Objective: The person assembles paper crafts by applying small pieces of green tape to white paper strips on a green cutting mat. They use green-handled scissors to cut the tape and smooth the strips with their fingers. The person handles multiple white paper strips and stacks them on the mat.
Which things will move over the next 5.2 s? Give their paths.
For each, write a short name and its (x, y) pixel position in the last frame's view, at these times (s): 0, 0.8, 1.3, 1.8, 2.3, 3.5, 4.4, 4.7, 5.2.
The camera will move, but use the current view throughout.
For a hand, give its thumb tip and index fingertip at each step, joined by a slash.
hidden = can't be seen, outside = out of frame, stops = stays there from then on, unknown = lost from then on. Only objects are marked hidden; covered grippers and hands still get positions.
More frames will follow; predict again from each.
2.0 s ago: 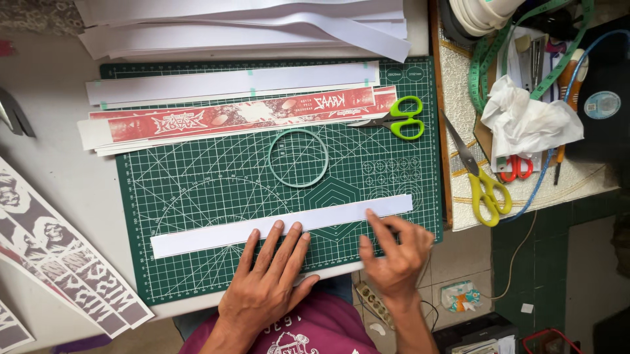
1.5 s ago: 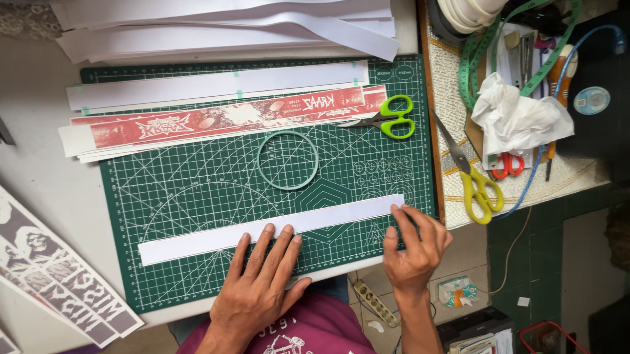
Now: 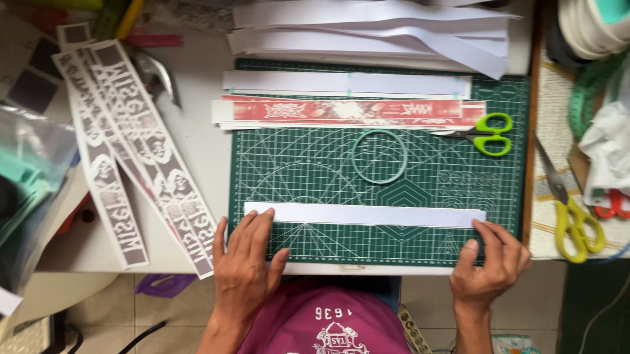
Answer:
left hand: (286, 245)/(267, 213) (287, 246)/(273, 217) (285, 249)/(273, 220) (278, 251)/(266, 222) (367, 288)/(363, 241) (379, 263)/(373, 230) (397, 266)/(389, 228) stops
right hand: (472, 239)/(473, 227) (476, 245)/(476, 231) (476, 246)/(477, 232) (474, 245)/(483, 225) (430, 265)/(428, 249) (417, 228)/(419, 219) (383, 199)/(381, 188) (387, 204)/(376, 192) (377, 197)/(370, 189)

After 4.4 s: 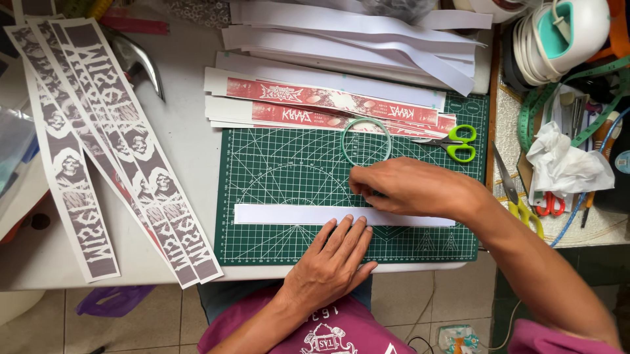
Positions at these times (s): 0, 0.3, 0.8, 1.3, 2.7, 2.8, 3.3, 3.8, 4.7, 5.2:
left hand: (374, 265)/(367, 229) (374, 265)/(365, 228) (375, 265)/(366, 225) (376, 267)/(366, 225) (372, 265)/(361, 221) (372, 266)/(361, 221) (376, 280)/(358, 224) (376, 281)/(358, 226) (369, 275)/(353, 226) (367, 268)/(350, 221)
right hand: (365, 201)/(363, 190) (368, 206)/(357, 195) (356, 199)/(350, 192) (357, 197)/(349, 190) (381, 223)/(374, 206) (378, 228)/(369, 210) (376, 235)/(361, 211) (366, 235)/(356, 214) (368, 240)/(354, 213) (397, 221)/(384, 202)

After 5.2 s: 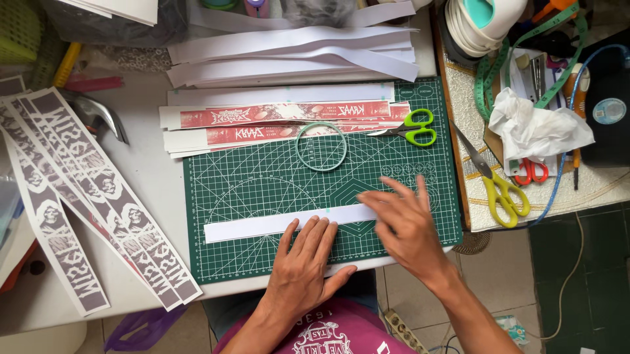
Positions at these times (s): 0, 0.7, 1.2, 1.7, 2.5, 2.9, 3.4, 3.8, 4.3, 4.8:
green tape roll: (321, 146) (321, 146) (320, 146) (326, 178) (315, 184) (318, 180) (327, 187) (325, 195) (335, 204) (344, 217)
left hand: (354, 267)/(330, 223) (345, 235)/(328, 213) (312, 181)/(324, 168) (319, 209)/(321, 201) (296, 199)/(303, 190) (281, 191)/(291, 185) (291, 198)/(300, 192) (292, 202)/(300, 195) (298, 213)/(305, 201) (321, 239)/(333, 233)
right hand: (377, 215)/(360, 199) (414, 227)/(418, 212) (418, 225)/(421, 210) (406, 209)/(404, 195) (349, 198)/(339, 184) (359, 199)/(344, 181) (364, 202)/(350, 200) (352, 217)/(348, 209) (356, 214)/(352, 205) (357, 210)/(349, 204)

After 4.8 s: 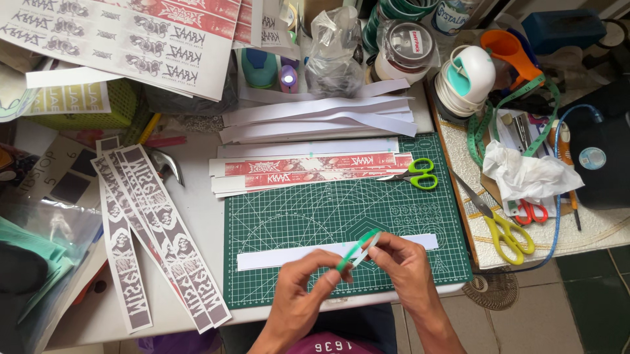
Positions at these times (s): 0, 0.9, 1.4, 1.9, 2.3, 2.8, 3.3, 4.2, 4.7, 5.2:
green tape roll: (358, 252) (327, 244) (322, 246) (321, 245) (321, 244) (339, 315) outside outside (318, 349) (323, 352)
small green-handled scissors: (411, 175) (411, 175) (411, 175) (411, 175) (411, 175) (411, 175) (411, 175) (411, 175) (415, 206) (389, 319)
left hand: (339, 271)/(349, 267) (346, 277)/(347, 263) (340, 273)/(343, 252) (340, 275)/(342, 253) (340, 275)/(343, 255) (354, 347)/(347, 321) outside/(359, 332) outside/(356, 320) outside/(325, 296) outside/(334, 294)
right hand: (371, 250)/(364, 245) (344, 272)/(345, 250) (349, 269)/(346, 255) (350, 270)/(351, 256) (348, 269)/(353, 259) (378, 324)/(379, 313) (379, 342)/(381, 332) (423, 196)/(420, 184) (431, 222)/(424, 198) outside/(378, 324)

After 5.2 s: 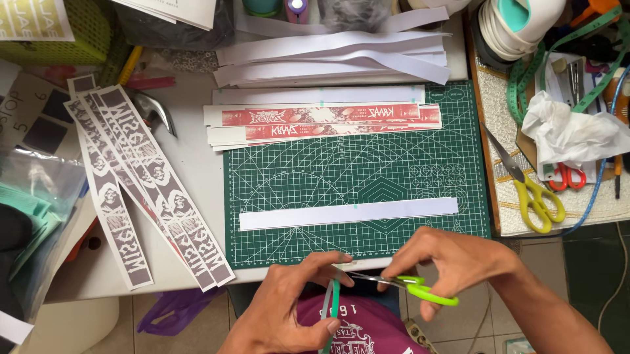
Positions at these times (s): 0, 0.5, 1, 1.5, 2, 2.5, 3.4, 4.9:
green tape roll: (331, 313) (332, 313) (334, 313) (333, 303) (333, 282) (338, 282) (343, 294) (331, 296)
small green-handled scissors: (403, 284) (397, 283) (392, 282) (398, 277) (379, 259) (374, 255) (369, 245) (387, 285)
left hand: (332, 327)/(344, 256) (336, 329)/(346, 259) (339, 328)/(348, 260) (339, 320)/(343, 249) (344, 305)/(332, 223) (348, 308)/(338, 233) (348, 320)/(346, 253) (350, 318)/(343, 259)
right hand: (431, 327)/(387, 285) (422, 323)/(375, 280) (416, 321)/(375, 281) (416, 315)/(381, 278) (353, 274)/(352, 249) (349, 269)/(351, 246) (350, 262)/(351, 236) (390, 327)/(372, 293)

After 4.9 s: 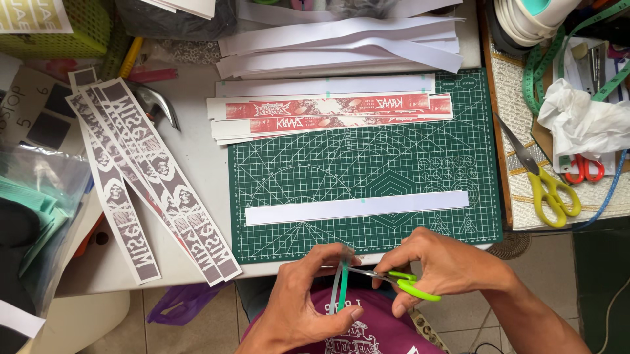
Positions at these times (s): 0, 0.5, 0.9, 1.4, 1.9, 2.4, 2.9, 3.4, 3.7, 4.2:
green tape roll: (339, 290) (331, 276) (324, 259) (336, 272) (343, 289) (341, 300) (333, 299) (336, 303) stops
small green-handled scissors: (396, 280) (422, 273) (378, 262) (377, 251) (375, 237) (381, 240) (395, 285) stops
left hand: (359, 313)/(351, 253) (358, 298)/(331, 227) (351, 269)/(328, 231) (366, 300)/(332, 225) (366, 327)/(333, 234) (363, 335)/(327, 238) (352, 332)/(319, 230) (355, 336)/(329, 234) stops
right hand: (399, 322)/(380, 287) (417, 324)/(381, 267) (351, 269)/(353, 232) (351, 259)/(357, 217) (350, 249)/(358, 199) (355, 261)/(353, 219) (399, 327)/(380, 296) (396, 326)/(377, 295) stops

